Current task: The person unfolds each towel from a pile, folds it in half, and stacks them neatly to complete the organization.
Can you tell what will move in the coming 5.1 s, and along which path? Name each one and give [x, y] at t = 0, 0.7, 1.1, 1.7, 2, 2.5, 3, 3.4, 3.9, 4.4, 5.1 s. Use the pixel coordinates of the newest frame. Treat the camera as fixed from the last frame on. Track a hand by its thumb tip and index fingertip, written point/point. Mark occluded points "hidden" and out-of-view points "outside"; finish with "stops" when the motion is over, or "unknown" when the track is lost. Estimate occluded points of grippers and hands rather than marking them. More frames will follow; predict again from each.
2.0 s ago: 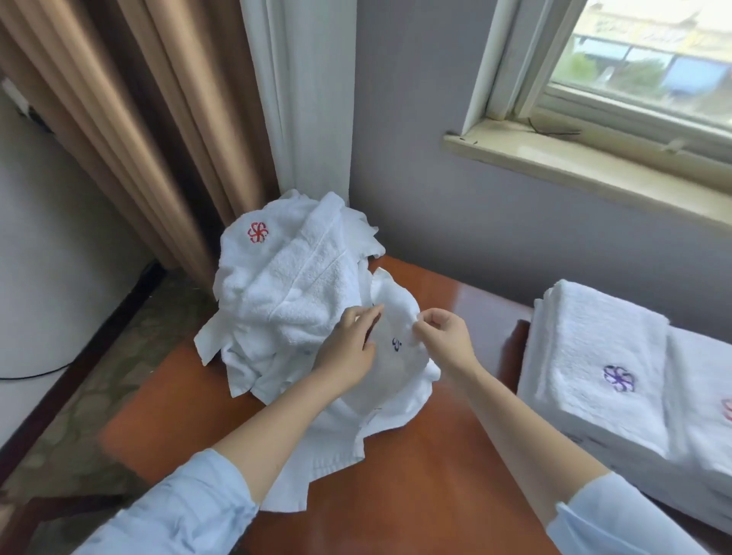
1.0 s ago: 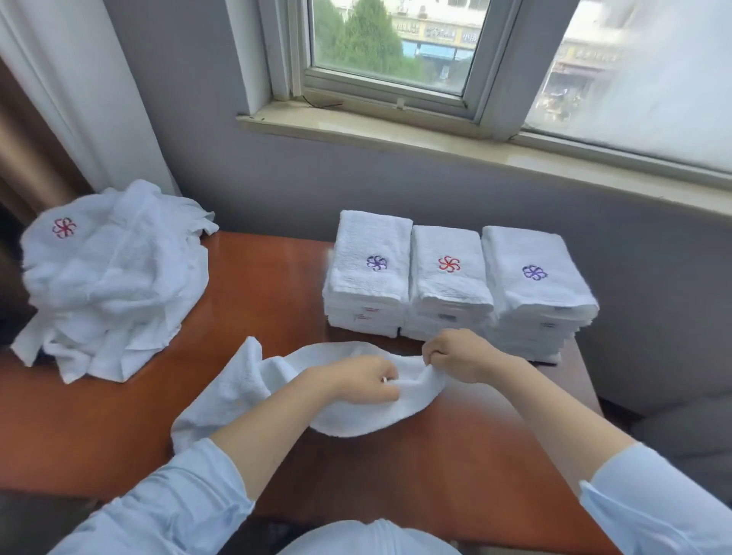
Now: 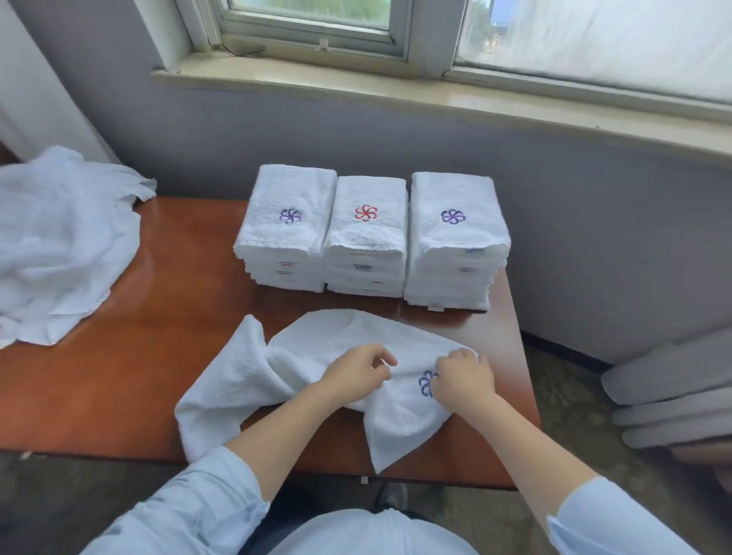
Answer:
white towel with dark blue flower: [315, 355] [330, 344] [320, 347] [270, 351] [284, 345] [284, 334] [253, 329] [249, 339] [232, 332] [272, 337] [268, 337]
left hand: [386, 370]/[396, 367] [207, 374]/[208, 353] [193, 401]/[194, 394] [179, 258]/[193, 267] [211, 322]/[209, 302] [163, 301]/[152, 304] [99, 339]/[99, 319] [145, 337]/[154, 297] [289, 371]/[311, 349] [387, 375]/[390, 346] [381, 360]/[397, 370]
right hand: [441, 375]/[440, 370] [240, 333]/[259, 312] [244, 332]/[259, 319] [185, 339]/[182, 332] [242, 321]/[230, 323] [239, 331]/[254, 299] [202, 285]/[203, 270] [230, 314]/[234, 290] [350, 372]/[356, 352] [429, 372]/[444, 362] [405, 364]/[412, 360]

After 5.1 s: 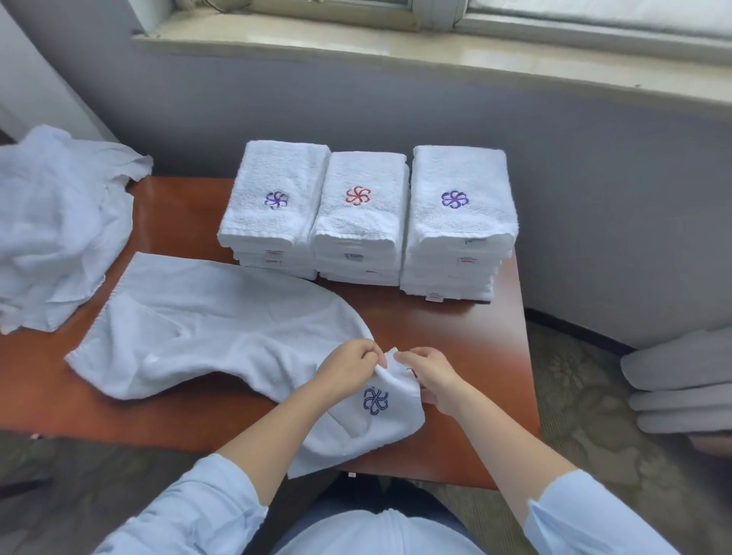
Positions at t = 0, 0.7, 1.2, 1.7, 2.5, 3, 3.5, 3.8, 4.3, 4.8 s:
white towel with dark blue flower: [252, 332] [294, 337] [327, 347] [330, 369] [350, 378] [324, 373] [314, 383] [322, 382] [339, 384] [339, 377]
left hand: [367, 357]/[384, 370] [426, 353]/[438, 339] [433, 401]/[436, 397] [409, 472]/[407, 454] [427, 419]/[416, 393] [370, 406]/[372, 387] [384, 391]/[395, 365] [400, 363]/[401, 327] [396, 316]/[404, 296] [388, 303]/[394, 302]
right hand: [394, 361]/[405, 355] [513, 323]/[519, 315] [456, 395]/[440, 385] [478, 405]/[466, 412] [498, 398]/[499, 398] [449, 426]/[444, 384] [463, 451]/[477, 409] [463, 382]/[475, 348] [498, 322]/[485, 304] [514, 318]/[506, 310]

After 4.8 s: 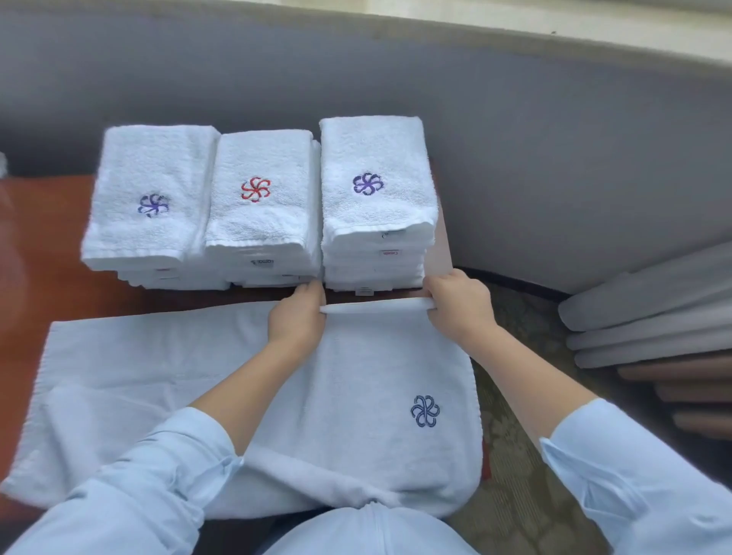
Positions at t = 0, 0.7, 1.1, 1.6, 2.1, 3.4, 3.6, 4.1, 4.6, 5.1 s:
white towel with dark blue flower: [263, 400] [265, 394] [264, 400] [267, 403] [273, 407] [183, 463] [195, 471] [215, 453] [233, 421] [208, 400]
left hand: [310, 308]/[318, 305] [324, 325]/[318, 319] [338, 383]/[338, 376] [311, 386]/[315, 382] [156, 422]/[155, 408] [15, 512]/outside [4, 536]/[31, 536] [38, 451]/[53, 419] [76, 401]/[87, 370] [65, 357]/[77, 327]
right hand: [445, 306]/[436, 300] [466, 308]/[446, 298] [473, 372]/[458, 362] [378, 376]/[372, 368] [235, 392]/[224, 387] [78, 509]/[75, 509] [80, 545]/[74, 544] [109, 445]/[113, 416] [150, 396]/[145, 379] [135, 349]/[136, 342]

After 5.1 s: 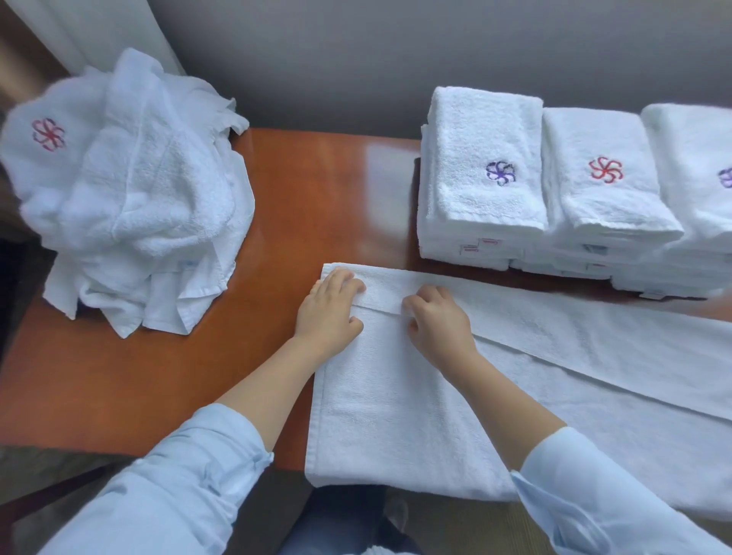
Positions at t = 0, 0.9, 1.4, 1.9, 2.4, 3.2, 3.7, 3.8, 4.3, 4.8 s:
white towel with dark blue flower: [532, 383] [553, 432] [549, 419] [511, 391] [508, 394] [531, 398] [532, 402] [545, 404] [538, 398] [535, 406]
left hand: [352, 315]/[359, 286] [339, 368]/[348, 365] [381, 378]/[375, 334] [349, 320]/[336, 285] [452, 371]/[453, 320] [551, 385]/[559, 341] [580, 367]/[591, 345] [586, 362]/[596, 350] [624, 383]/[627, 373] [510, 387]/[505, 349]
right hand: [423, 318]/[414, 310] [433, 373]/[425, 371] [431, 390]/[423, 350] [406, 354]/[390, 317] [542, 366]/[520, 342] [644, 405]/[620, 376] outside/[714, 395] outside [704, 405]/[681, 370] [599, 395]/[574, 357]

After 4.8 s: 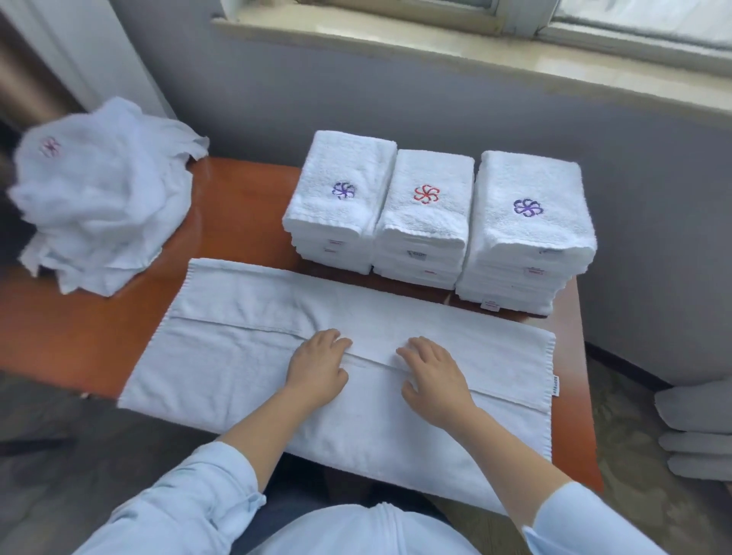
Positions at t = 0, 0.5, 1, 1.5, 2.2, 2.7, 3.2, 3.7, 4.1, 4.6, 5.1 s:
white towel with dark blue flower: [349, 378] [342, 369] [314, 362] [311, 361] [311, 369] [320, 375] [303, 389] [289, 402] [317, 361] [331, 352] [308, 352]
left hand: [341, 364]/[348, 335] [224, 338]/[234, 307] [181, 309]/[190, 305] [210, 307]/[218, 274] [158, 401]/[175, 366] [133, 420]/[153, 394] [128, 411]/[127, 412] [98, 393]/[104, 395] [142, 313]/[147, 310] [177, 289]/[189, 286] [256, 321]/[274, 316]
right hand: [409, 378]/[399, 346] [278, 347]/[273, 316] [227, 333]/[229, 308] [237, 344]/[241, 312] [213, 419]/[222, 387] [251, 445]/[235, 411] [252, 448]/[244, 441] [239, 412]/[246, 417] [269, 323]/[273, 332] [291, 305]/[292, 311] [327, 352]/[329, 336]

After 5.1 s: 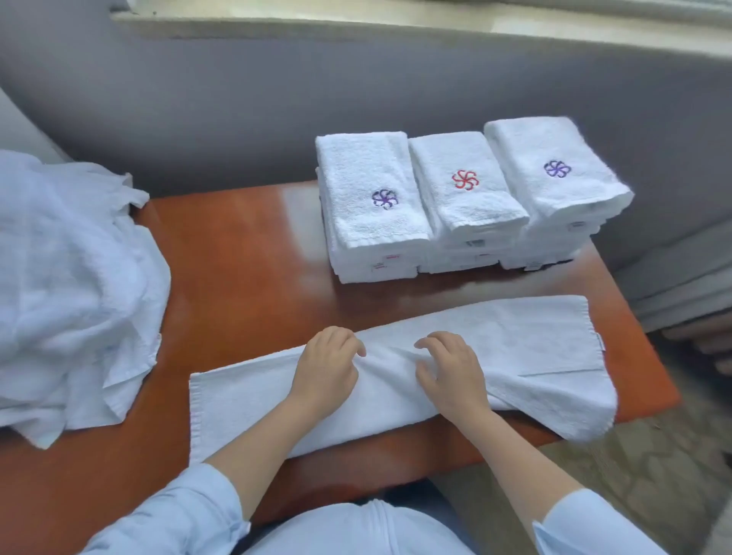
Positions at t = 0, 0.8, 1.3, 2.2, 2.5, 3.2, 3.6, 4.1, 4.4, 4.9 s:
white towel with dark blue flower: [400, 378] [421, 379] [449, 374] [438, 361] [434, 360] [426, 363] stops
left hand: [336, 371]/[356, 358] [528, 426]/[542, 414] [549, 398]/[542, 397] [516, 296]/[517, 301] [524, 295]/[524, 299] [484, 397]/[462, 366] [390, 426]/[367, 393] [234, 417]/[219, 380] [216, 397]/[208, 358] [224, 391]/[214, 389]
right hand: [426, 370]/[421, 353] [587, 441]/[589, 426] [611, 432]/[605, 426] [582, 296]/[583, 308] [588, 298]/[594, 299] [538, 380]/[515, 341] [453, 406]/[427, 369] [320, 400]/[302, 366] [317, 405]/[289, 365] [307, 425]/[286, 365]

